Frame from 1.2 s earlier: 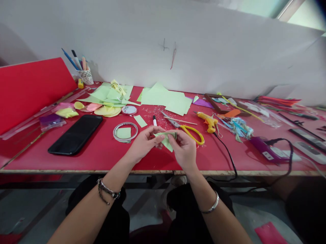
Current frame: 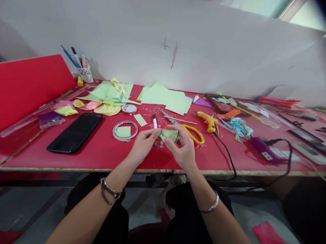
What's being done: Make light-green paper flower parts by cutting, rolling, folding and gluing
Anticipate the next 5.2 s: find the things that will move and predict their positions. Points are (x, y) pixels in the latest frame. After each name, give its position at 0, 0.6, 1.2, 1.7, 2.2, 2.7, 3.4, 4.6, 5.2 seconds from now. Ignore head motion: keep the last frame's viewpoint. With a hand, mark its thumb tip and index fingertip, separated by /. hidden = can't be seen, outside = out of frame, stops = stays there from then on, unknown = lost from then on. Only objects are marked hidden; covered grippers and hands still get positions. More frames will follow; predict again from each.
light-green paper cone: (170, 136) (166, 129) (166, 135) (172, 135) (173, 135) (170, 135) (165, 135) (167, 136) (170, 134)
left hand: (164, 129)/(164, 138) (158, 125)/(159, 129) (164, 132)/(163, 142) (167, 140)/(171, 138) (168, 142)/(169, 132) (166, 138)/(167, 130) (162, 134)/(163, 141) (167, 140)/(170, 132) (165, 134)/(168, 133)
right hand: (165, 139)/(168, 129) (166, 136)/(166, 137) (169, 137)/(170, 141) (170, 136)/(170, 138) (170, 135)/(172, 141) (173, 132)/(169, 134) (167, 135)/(167, 141) (169, 132)/(167, 139) (173, 130)/(169, 136)

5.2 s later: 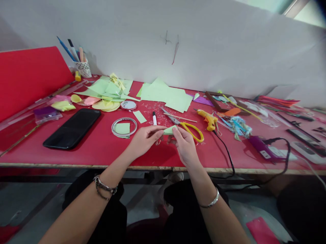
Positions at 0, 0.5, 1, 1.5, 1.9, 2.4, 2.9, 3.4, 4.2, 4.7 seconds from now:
light-green paper cone: (170, 131) (171, 134) (166, 133) (167, 134) (167, 134) (167, 134) (167, 134) (168, 133) (169, 136) (169, 139)
left hand: (165, 131)/(168, 130) (164, 132)/(165, 131) (164, 131)/(163, 133) (160, 125)/(163, 132) (160, 126)/(162, 133) (161, 126)/(163, 132) (161, 124)/(162, 134) (162, 127)/(164, 132) (158, 128)/(161, 130) (159, 129)/(162, 129)
right hand: (173, 128)/(169, 134) (166, 135)/(164, 128) (168, 133)/(162, 128) (163, 136)/(161, 127) (161, 139)/(161, 126) (164, 137)/(162, 127) (165, 135)/(162, 128) (167, 133)/(164, 128) (168, 135)/(164, 131) (167, 137)/(163, 135)

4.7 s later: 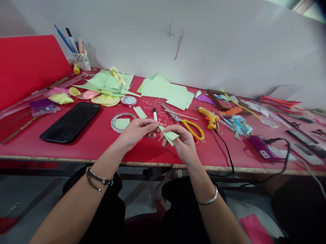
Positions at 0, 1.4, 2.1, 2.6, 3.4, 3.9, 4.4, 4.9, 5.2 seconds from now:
light-green paper cone: (170, 135) (171, 133) (169, 137) (162, 137) (160, 134) stops
left hand: (159, 124)/(163, 125) (162, 126)/(165, 125) (161, 124)/(161, 126) (159, 121)/(161, 126) (160, 122)/(166, 125) (155, 119)/(162, 123) (155, 119)/(161, 123) (154, 119)/(160, 121) (157, 121)/(160, 120)
right hand: (168, 134)/(164, 131) (174, 128)/(169, 129) (174, 135)/(165, 135) (166, 133)/(158, 140) (160, 135)/(160, 121) (160, 134)/(161, 123) (159, 134)/(162, 125) (161, 132)/(163, 127) (161, 132)/(161, 127)

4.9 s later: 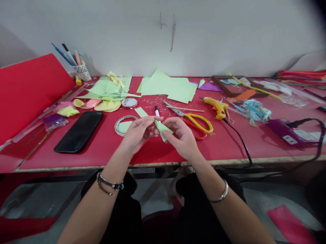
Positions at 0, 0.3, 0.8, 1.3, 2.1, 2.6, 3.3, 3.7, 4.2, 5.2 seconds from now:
light-green paper cone: (162, 130) (162, 131) (163, 143) (162, 146) (161, 124) (158, 124) (159, 127) (155, 126) (152, 123) (151, 128)
left hand: (154, 119)/(160, 120) (157, 120)/(160, 119) (165, 128)/(169, 127) (165, 128)/(170, 125) (157, 120)/(151, 118) (164, 126)/(166, 128) (159, 119)/(159, 130) (153, 119)/(152, 128) (148, 116)/(145, 129) (151, 117)/(149, 128)
right hand: (163, 132)/(164, 126) (163, 132)/(162, 125) (163, 130)/(158, 139) (163, 133)/(160, 138) (166, 127)/(168, 124) (167, 129)/(168, 130) (171, 125)/(166, 126) (166, 130)/(164, 134) (169, 127)/(164, 129) (158, 135)/(156, 145)

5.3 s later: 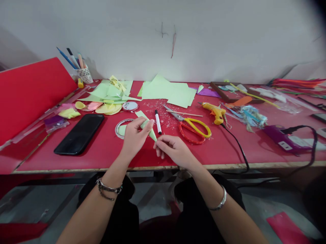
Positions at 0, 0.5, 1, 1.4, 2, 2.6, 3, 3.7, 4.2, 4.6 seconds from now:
light-green paper cone: (151, 132) (151, 132) (151, 131) (152, 131) (152, 126) (152, 130) (155, 132) (164, 132) (169, 131) (166, 131)
left hand: (152, 121)/(147, 133) (151, 121)/(144, 133) (149, 122)/(143, 135) (149, 121)/(148, 131) (158, 129)/(154, 118) (166, 130)/(163, 116) (165, 133)/(163, 122) (168, 137)/(169, 128) (168, 135)/(167, 141) (164, 132)/(166, 126)
right hand: (156, 143)/(156, 150) (160, 141)/(160, 147) (163, 140)/(163, 146) (157, 141)/(158, 150) (159, 139)/(157, 149) (158, 145)/(156, 141) (162, 143)/(159, 134) (172, 131)/(171, 136) (172, 132)/(172, 123) (172, 130)/(170, 129)

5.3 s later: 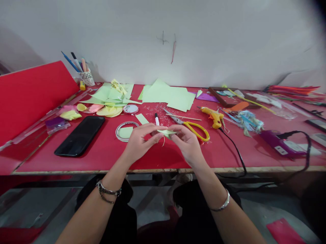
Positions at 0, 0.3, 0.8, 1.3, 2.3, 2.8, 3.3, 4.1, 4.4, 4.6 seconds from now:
light-green paper cone: (167, 133) (166, 136) (168, 130) (162, 140) (155, 124) (149, 121) (131, 114) (129, 115) (124, 113) (123, 114)
yellow hot glue gun: (214, 115) (214, 115) (214, 115) (214, 115) (214, 115) (213, 115) (220, 92) (187, 102) (177, 104) (174, 107)
left hand: (164, 134)/(168, 130) (168, 139)/(171, 134) (161, 134)/(163, 129) (164, 141)/(172, 136) (159, 130)/(153, 139) (155, 126)/(149, 135) (140, 121)/(139, 127) (137, 124)/(134, 142) (134, 125)/(130, 143) (133, 126)/(128, 143)
right hand: (170, 134)/(169, 130) (165, 137)/(166, 131) (175, 133)/(177, 126) (172, 153)/(177, 138) (217, 128)/(221, 127) (213, 117)/(215, 120) (217, 104)/(217, 112) (199, 128)/(205, 119) (193, 130)/(197, 121) (190, 132)/(194, 123)

